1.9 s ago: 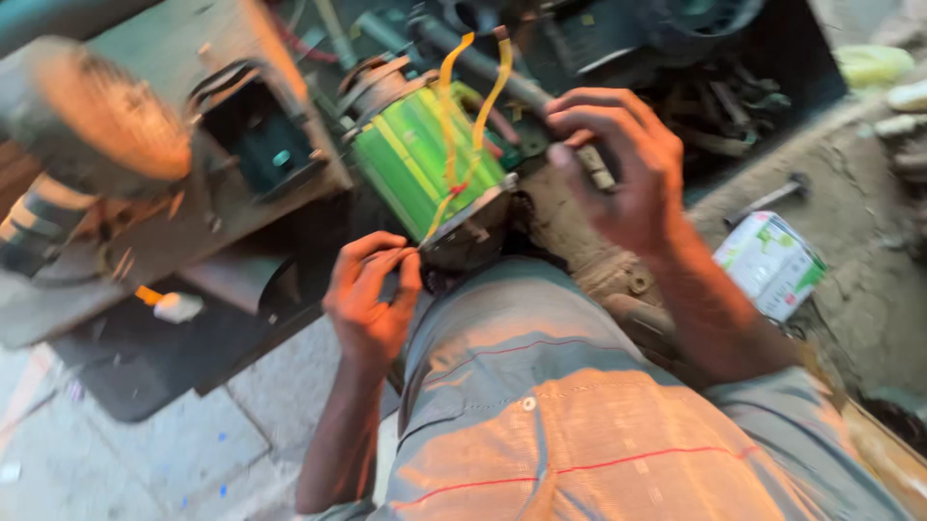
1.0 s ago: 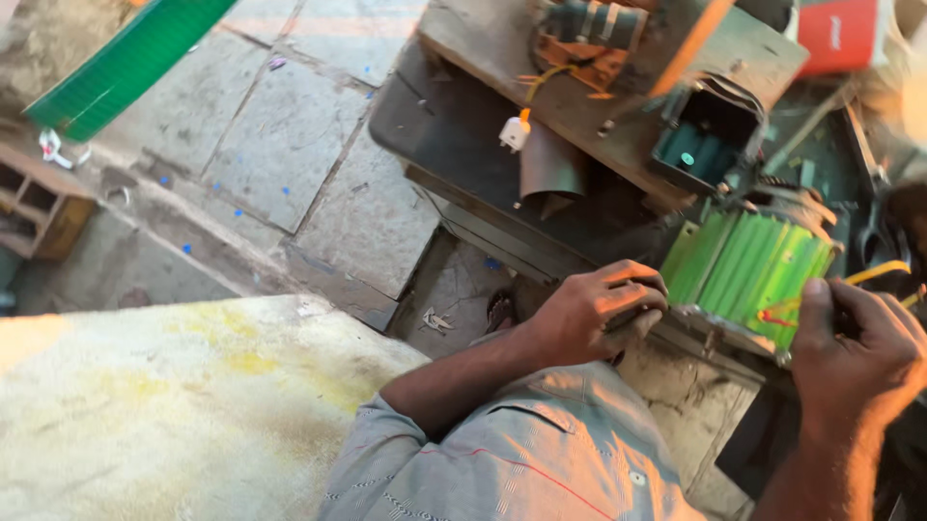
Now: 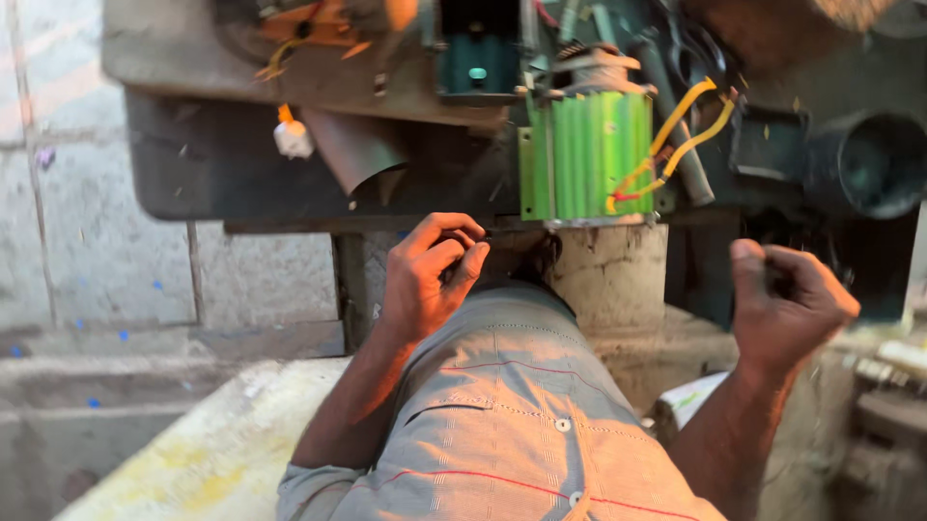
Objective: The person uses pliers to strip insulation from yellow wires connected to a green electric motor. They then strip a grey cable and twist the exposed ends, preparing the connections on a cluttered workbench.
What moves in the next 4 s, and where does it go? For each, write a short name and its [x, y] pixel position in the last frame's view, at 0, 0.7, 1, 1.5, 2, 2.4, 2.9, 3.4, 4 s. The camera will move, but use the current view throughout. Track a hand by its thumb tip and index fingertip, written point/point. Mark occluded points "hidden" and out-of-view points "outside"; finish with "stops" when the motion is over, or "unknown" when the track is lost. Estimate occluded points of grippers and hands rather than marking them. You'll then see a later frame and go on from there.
white capacitor with black leads: hidden hidden outside outside outside outside [876, 282] [884, 290] hidden
left hand: [486, 248]/[472, 253] [667, 297]/[663, 282] [768, 312]/[774, 294] [852, 312]/[861, 299] [915, 305]/[921, 288] outside outside outside outside
right hand: [751, 248]/[762, 258] [910, 285]/[922, 287] outside outside outside outside [846, 311]/outside [831, 337]/[882, 256] outside

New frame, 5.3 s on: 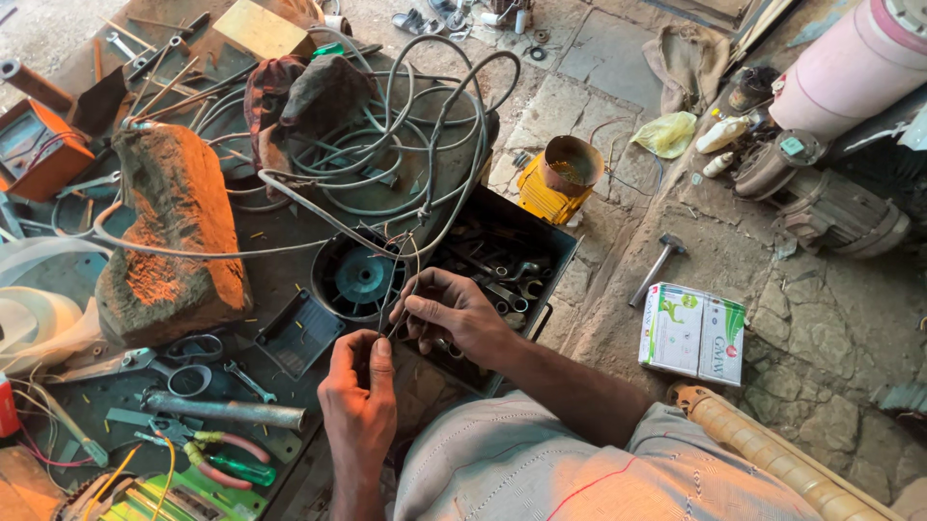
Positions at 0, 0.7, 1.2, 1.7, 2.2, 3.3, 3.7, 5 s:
pliers with red and yellow handles: [200, 446] [200, 446] [200, 446] [200, 446] [200, 446] [185, 429] [238, 400] [459, 318]
long grey cable: [398, 152] [380, 171] [385, 208] [360, 261] [359, 210] [386, 225] [385, 218] [383, 233]
left hand: [382, 339]/[379, 339] [389, 348]/[383, 338] [361, 339]/[352, 324] [377, 367]/[366, 344] [393, 355]/[391, 338] [410, 354]/[412, 337] [401, 348]/[405, 335] [371, 333]/[372, 325]
right hand: [412, 299]/[406, 298] [420, 309]/[415, 288] [437, 295]/[428, 276] [435, 378]/[423, 368] [289, 519]/[257, 498] [192, 435]/[214, 423] [263, 395]/[262, 401] [465, 345]/[455, 335]

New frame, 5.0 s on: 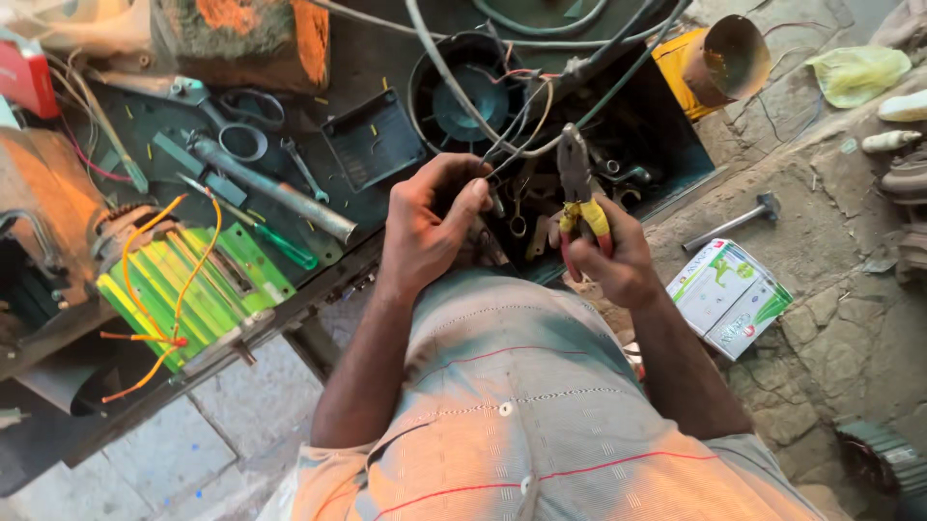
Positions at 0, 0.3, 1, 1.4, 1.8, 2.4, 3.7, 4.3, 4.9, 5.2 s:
pliers with red and yellow handles: [579, 205] [554, 216] [549, 194] [541, 195] [545, 194] [540, 194] [546, 203] [540, 202] [548, 189] [565, 201]
white capacitor with black leads: hidden hidden hidden [482, 223] hidden hidden hidden [488, 251] hidden hidden
long grey cable: [536, 41] [533, 43] [550, 40] [545, 40] [541, 48] [543, 51] outside [536, 51] outside outside
left hand: [482, 183]/[484, 171] [462, 178]/[480, 158] [474, 189]/[462, 142] [484, 176]/[486, 159] [498, 182]/[503, 163] [493, 180]/[503, 173] [526, 187]/[516, 171] [501, 178]/[515, 198] [520, 168]/[479, 196] [502, 169]/[480, 164]
right hand: [574, 242]/[562, 221] [544, 245]/[524, 211] [535, 219]/[531, 171] [523, 224]/[525, 188] [519, 221]/[533, 211] [519, 220]/[510, 198] [534, 219]/[534, 195] [523, 223]/[517, 177] [540, 204]/[544, 208] [549, 212]/[546, 196]

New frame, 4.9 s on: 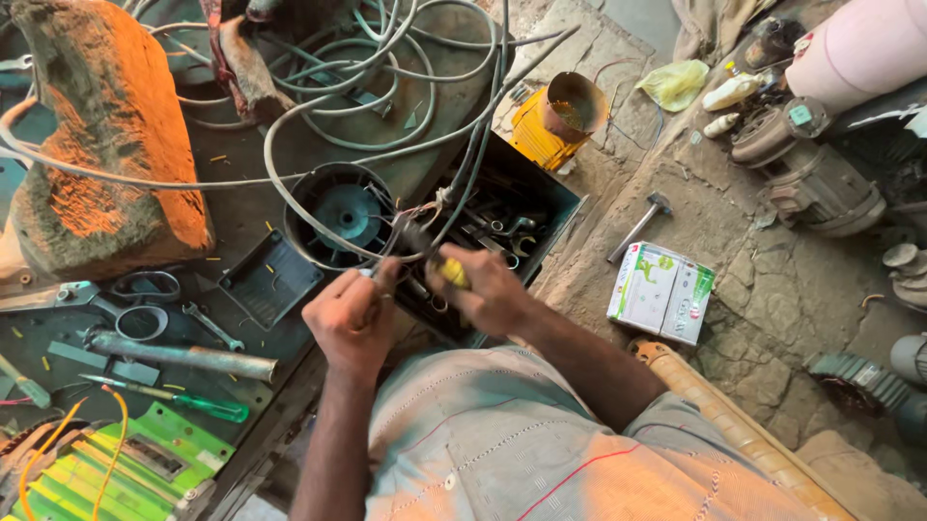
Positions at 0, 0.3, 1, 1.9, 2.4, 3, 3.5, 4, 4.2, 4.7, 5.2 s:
pliers with red and yellow handles: [442, 262] [457, 267] [416, 277] [418, 273] [418, 275] [415, 272] [464, 278] outside outside outside outside
white capacitor with black leads: hidden hidden hidden hidden [441, 332] hidden hidden [404, 303] [400, 311] [421, 301] [420, 291]
long grey cable: [384, 94] [373, 115] [369, 162] [396, 67] [390, 74] [383, 74] [392, 67] [389, 74] [397, 88] [398, 84] [402, 74]
left hand: [397, 261]/[371, 298] [381, 267]/[362, 271] [362, 282]/[353, 279] [381, 275]/[367, 271] [377, 273]/[354, 267] [406, 276]/[362, 278] [382, 269]/[354, 268] [346, 259]/[324, 251] [350, 260]/[334, 244] [359, 230]/[355, 212] [387, 226]/[389, 211]
right hand: [433, 280]/[439, 281] [442, 284]/[435, 272] [416, 301]/[395, 271] [416, 293]/[410, 274] [407, 297]/[394, 254] [412, 295]/[412, 270] [468, 304]/[451, 279] outside outside outside outside

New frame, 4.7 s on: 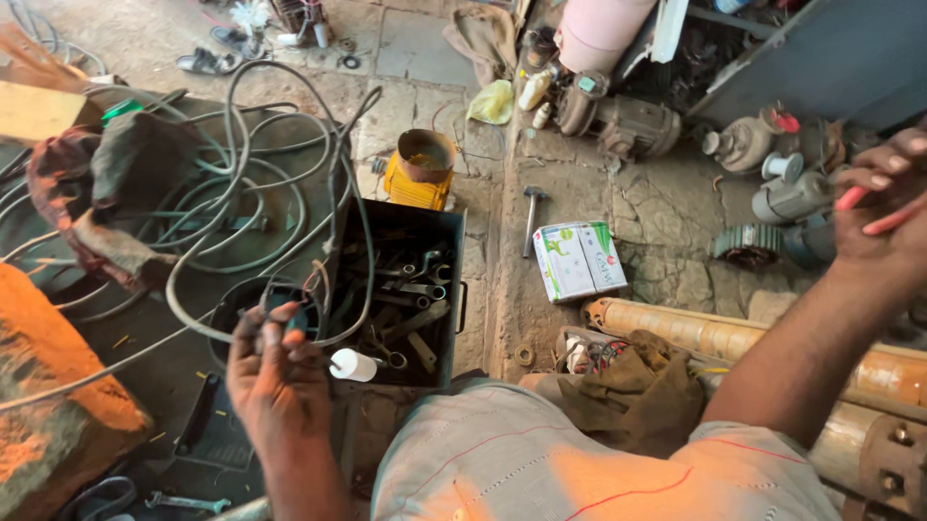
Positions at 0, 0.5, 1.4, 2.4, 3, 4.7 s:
pliers with red and yellow handles: [884, 207] [861, 144] [456, 275] [366, 296] [379, 278] [355, 325]
white capacitor with black leads: [352, 366] [347, 358] [336, 344] hidden [336, 336] hidden
long grey cable: [253, 195] [253, 186] [244, 207] [240, 170] [246, 182] [264, 206]
left hand: [268, 328]/[258, 314] [292, 314]/[290, 301] [311, 309]/[317, 301] [336, 292]/[324, 289] [262, 335]/[301, 326] [335, 396]/[297, 367]
right hand: outside/[913, 154] [900, 94]/[886, 87] [456, 295]/[437, 276] [363, 315]/[357, 293] [366, 304]/[358, 278] [359, 392]/[335, 348]

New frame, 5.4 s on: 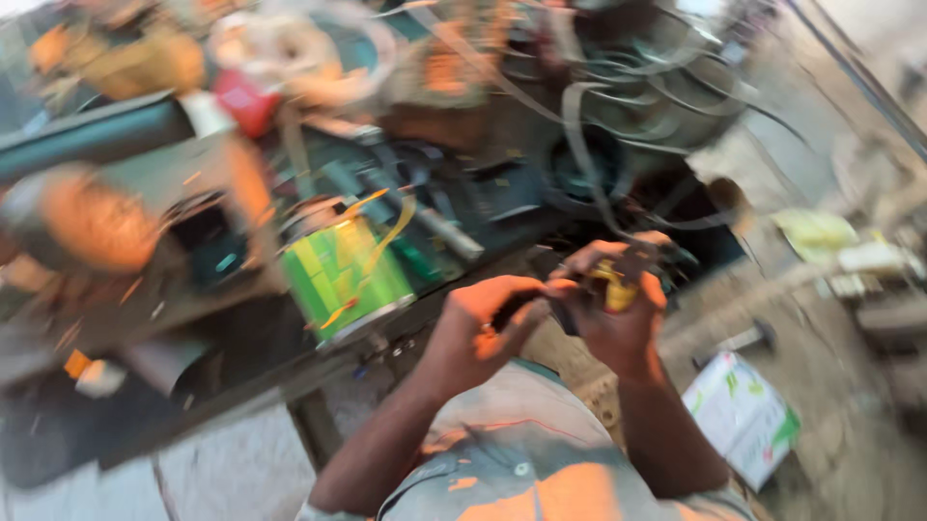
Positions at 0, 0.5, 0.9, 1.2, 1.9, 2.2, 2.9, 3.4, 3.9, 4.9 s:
pliers with red and yellow handles: [618, 282] [575, 260] [516, 281] [500, 280] [502, 288] [502, 290] [503, 294] [520, 289] [534, 304] [598, 288]
white capacitor with black leads: hidden [390, 356] hidden hidden hidden hidden hidden [394, 300] hidden hidden
left hand: [532, 305]/[538, 290] [482, 306]/[482, 291] [444, 267]/[437, 257] [463, 277]/[455, 268] [461, 287]/[450, 271] [460, 283]/[457, 272] [468, 296]/[454, 286] [488, 312]/[462, 284] [507, 312]/[484, 310] [516, 329]/[527, 336]
right hand: [556, 283]/[585, 261] [532, 275]/[545, 258] [504, 298]/[496, 278] [490, 303]/[478, 258] [493, 307]/[485, 275] [491, 309]/[481, 265] [493, 319]/[482, 270] [509, 310]/[506, 269] [524, 326]/[522, 328] [544, 321]/[564, 290]

